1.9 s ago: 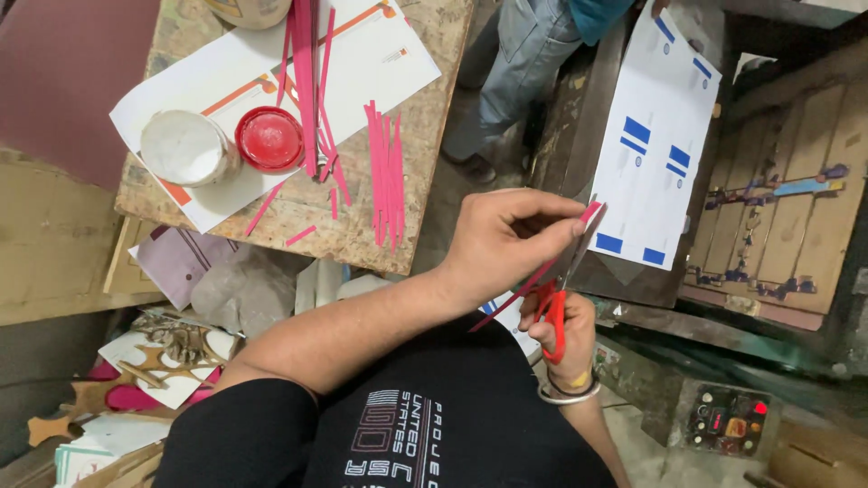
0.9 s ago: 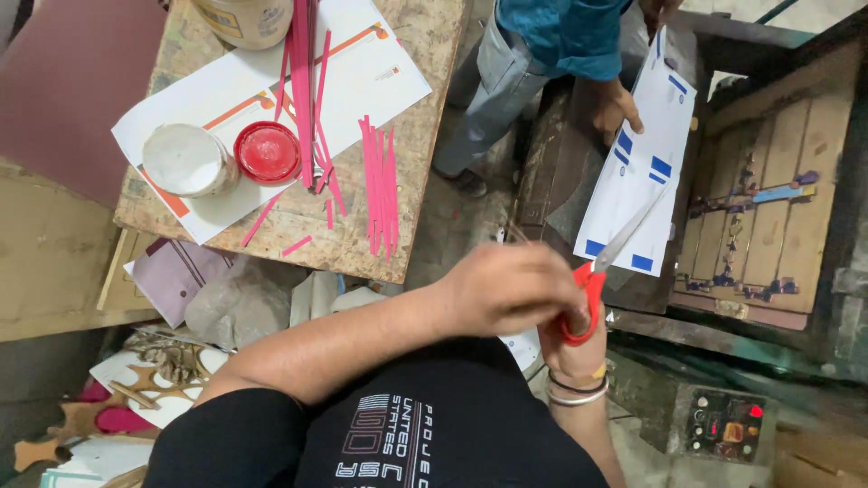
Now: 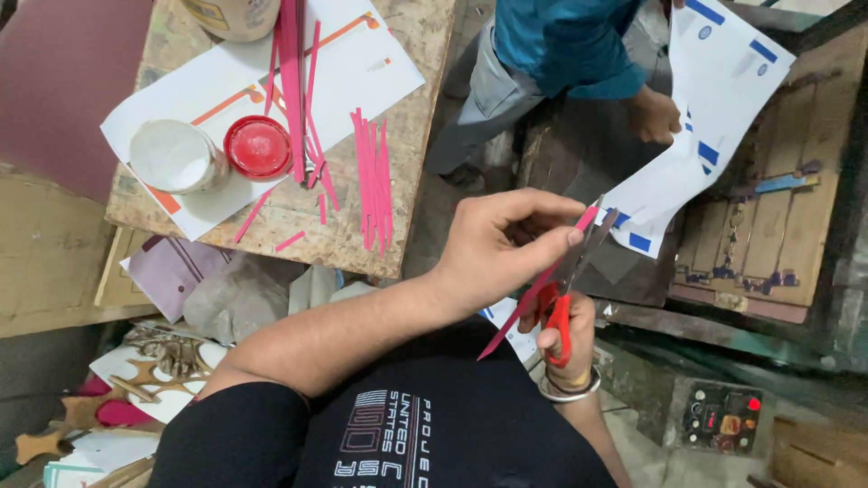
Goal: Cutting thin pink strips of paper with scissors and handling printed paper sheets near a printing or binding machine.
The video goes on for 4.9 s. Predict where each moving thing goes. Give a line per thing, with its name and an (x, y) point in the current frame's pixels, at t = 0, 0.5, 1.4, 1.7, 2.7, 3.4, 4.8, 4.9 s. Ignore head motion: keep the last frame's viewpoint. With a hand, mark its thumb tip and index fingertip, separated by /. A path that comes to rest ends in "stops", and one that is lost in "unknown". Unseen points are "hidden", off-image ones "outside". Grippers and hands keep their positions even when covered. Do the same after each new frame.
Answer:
red-handled scissors: (566, 287) (557, 283) (554, 294) (572, 303) (656, 345) (546, 265) (545, 200) (528, 210)
white paper sheets with blue print: (698, 136) (698, 136) (698, 136) (698, 136) (863, 166) (791, 208) (472, 304) (415, 340)
thin pink paper strip: (540, 282) (535, 283) (380, 188) (395, 188) hidden hidden hidden hidden
left hand: (573, 240)/(582, 220) (572, 238)/(580, 217) (386, 161)/(371, 145) (391, 151)/(375, 146) (477, 157)/(471, 150) (601, 155)/(599, 135) unknown
right hand: (549, 344)/(532, 308) (520, 317)/(526, 309) (521, 319)/(524, 321) (535, 328)/(538, 330) (619, 344)/(614, 347) (531, 265)/(523, 267) (522, 216)/(500, 199) (507, 227)/(488, 209)

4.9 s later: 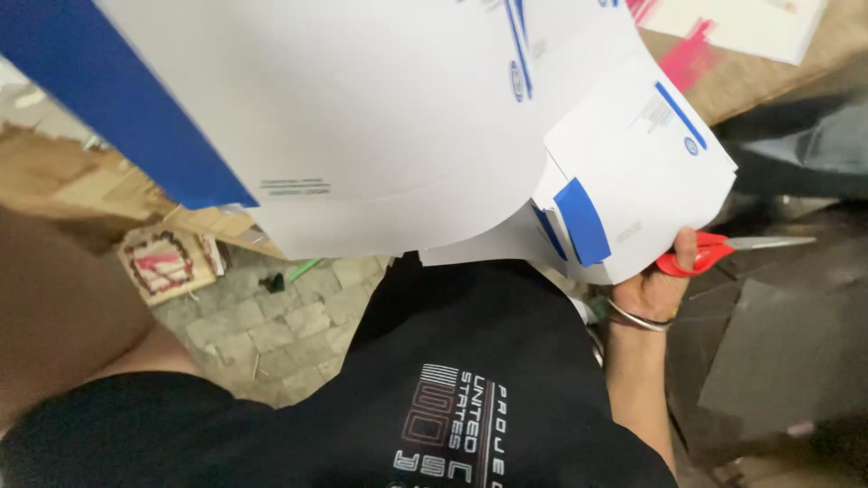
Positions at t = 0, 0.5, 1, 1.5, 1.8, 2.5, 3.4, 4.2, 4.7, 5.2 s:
red-handled scissors: (728, 244) (635, 176) (584, 160) (548, 139) (528, 145) (454, 131) (441, 178) (661, 210) (684, 188) (819, 124)
white paper sheets with blue print: (509, 136) (393, 161) (350, 180) (291, 174) (282, 194) (255, 213) (290, 255) (376, 273) stops
right hand: (685, 232)/(686, 200) (585, 182)/(576, 154) (536, 177)/(533, 157) (497, 158)/(493, 137) (483, 168)/(478, 149) (413, 154)/(409, 146) (416, 209)/(427, 207) (636, 230)/(636, 237) (651, 212)/(649, 219) (789, 147)/(767, 162)

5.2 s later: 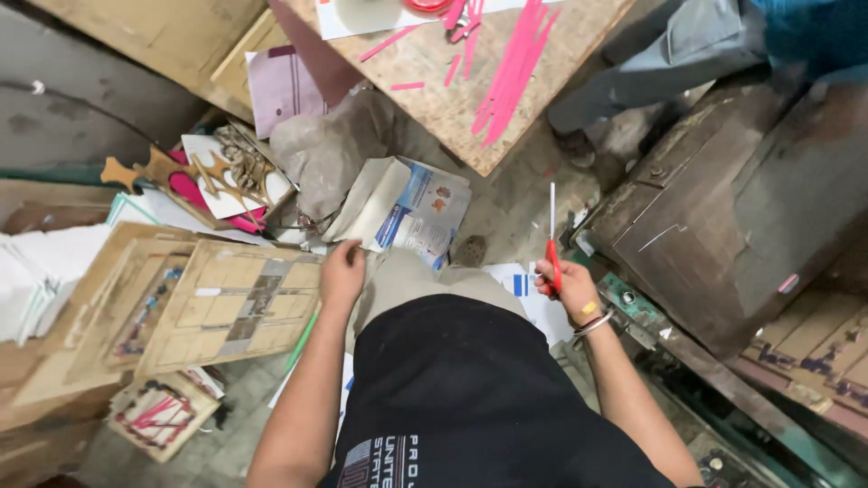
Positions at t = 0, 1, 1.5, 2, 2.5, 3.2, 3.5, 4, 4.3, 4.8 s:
red-handled scissors: (552, 241) (583, 271) (637, 128) (645, 129) (661, 145) (662, 189) (661, 181) (650, 175) (667, 177) (650, 224)
thin pink paper strip: hidden hidden (619, 22) (658, 39) (665, 74) (668, 126) (677, 106) (668, 77) (584, 48) (508, 85)
left hand: (359, 252)/(355, 242) (539, 26)/(540, 17) outside outside (697, 51)/(730, 9) (726, 64)/(746, 45) (752, 55)/(779, 31) (731, 36)/(755, 11) outside (524, 33)/(515, 23)
right hand: (542, 263)/(538, 272) (554, 279)/(545, 284) (607, 148)/(591, 159) (590, 156)/(596, 161) (609, 169)/(605, 171) (605, 217)/(613, 212) (611, 208)/(615, 190) (595, 186)/(598, 196) (611, 188)/(615, 193) (603, 231)/(600, 239)

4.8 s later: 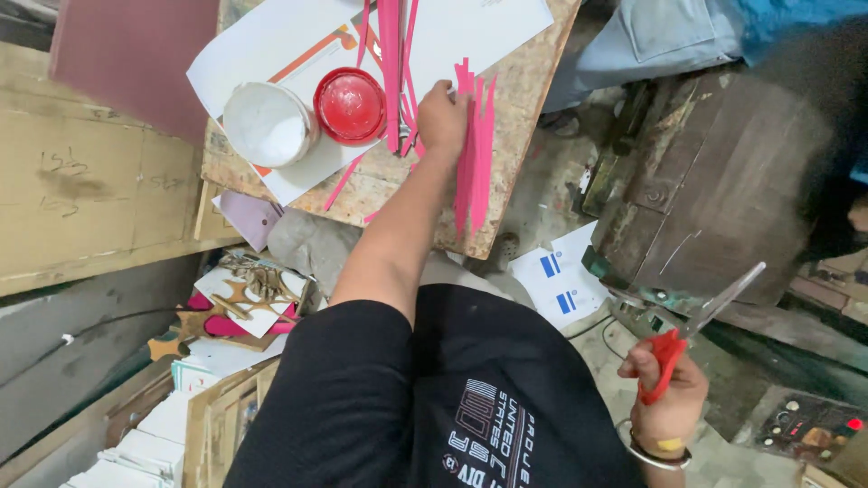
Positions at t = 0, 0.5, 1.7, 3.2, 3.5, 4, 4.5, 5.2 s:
red-handled scissors: (685, 331) (701, 330) (706, 330) (621, 331) (697, 388) (693, 362) (681, 335) (640, 344)
thin pink paper strip: hidden (462, 78) (723, 390) (672, 409) (761, 483) (743, 456) (567, 228) (454, 156)
left hand: (466, 97)/(450, 87) (463, 26)/(461, 18) (760, 381)/(798, 356) (669, 363)/(720, 312) (833, 449)/outside (811, 427)/(829, 406) (590, 173)/(591, 155) (456, 91)/(434, 79)
right hand: (639, 350)/(638, 353) (649, 342)/(648, 343) (660, 371)/(646, 347) (585, 382)/(585, 346) (661, 456)/(634, 379) (637, 393)/(638, 363) (630, 362)/(636, 352) (602, 366)/(603, 364)

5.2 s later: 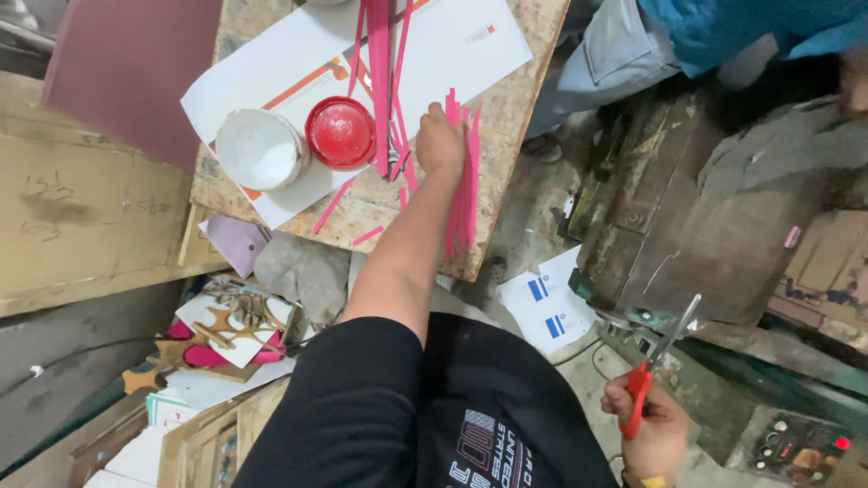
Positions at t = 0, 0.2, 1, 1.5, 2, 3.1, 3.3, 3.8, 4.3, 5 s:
red-handled scissors: (648, 365) (652, 370) (648, 326) (639, 327) (663, 350) (722, 338) (714, 335) (677, 364) (670, 351) (698, 330)
thin pink paper strip: hidden hidden (438, 126) (437, 157) (699, 414) (687, 337) (713, 324) outside outside (699, 347)
left hand: (459, 122)/(438, 111) (450, 110)/(444, 102) (435, 81)/(430, 83) (442, 121)/(439, 118) (745, 362)/(789, 317) outside (666, 470)/(705, 464) (809, 452)/(828, 412) (813, 467)/(840, 448) (739, 396)/(743, 346)
right hand: (612, 387)/(613, 385) (616, 392)/(616, 392) (614, 353)/(612, 352) (609, 356)/(605, 357) (637, 416)/(615, 368) (684, 385)/(655, 352) (642, 358)/(648, 349) (645, 435)/(626, 381) (626, 395)/(624, 368) (637, 344)/(642, 341)

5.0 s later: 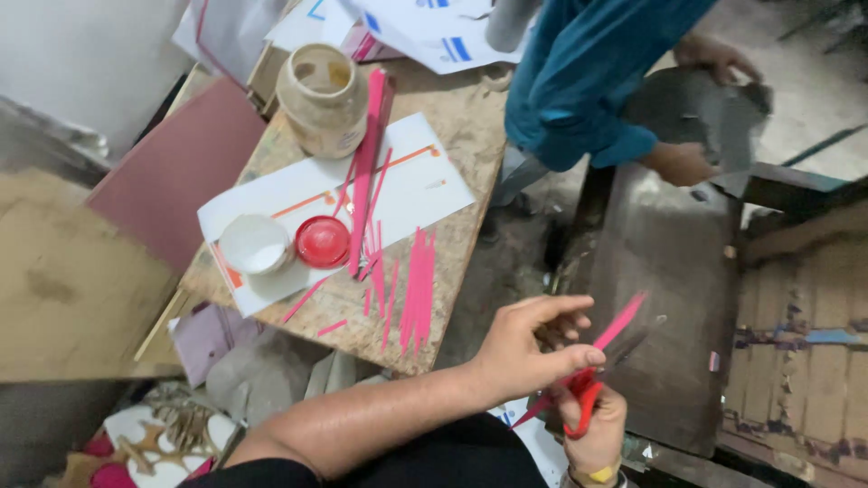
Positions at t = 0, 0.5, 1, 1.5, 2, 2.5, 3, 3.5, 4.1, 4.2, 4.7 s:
red-handled scissors: (597, 373) (521, 328) (536, 351) (549, 374) (551, 386) (550, 371) (496, 321) (508, 329) (549, 342) (543, 345) (516, 335)
thin pink paper strip: (583, 358) (463, 293) (403, 272) hidden hidden hidden hidden hidden hidden hidden hidden
thin pink paper strip: hidden hidden hidden hidden hidden (396, 202) (470, 284) (476, 289) (505, 304) (496, 301) (483, 312)
left hand: (587, 348)/(586, 316) (462, 299)/(460, 296) (395, 289)/(387, 279) (376, 263)/(369, 258) (403, 222)/(404, 211) (397, 184)/(398, 168) (493, 246)/(500, 234) (498, 261)/(503, 243) (493, 278)/(492, 240) (496, 252)/(498, 226) (514, 274)/(519, 257)
right hand: (554, 388)/(558, 387) (489, 352)/(492, 353) (506, 368)/(507, 374) (519, 388)/(519, 396) (520, 402)/(520, 408) (520, 384)/(521, 389) (466, 358)/(474, 349) (476, 352)/(481, 354) (499, 351)/(509, 344) (493, 355)/(505, 349) (482, 367)/(489, 350)

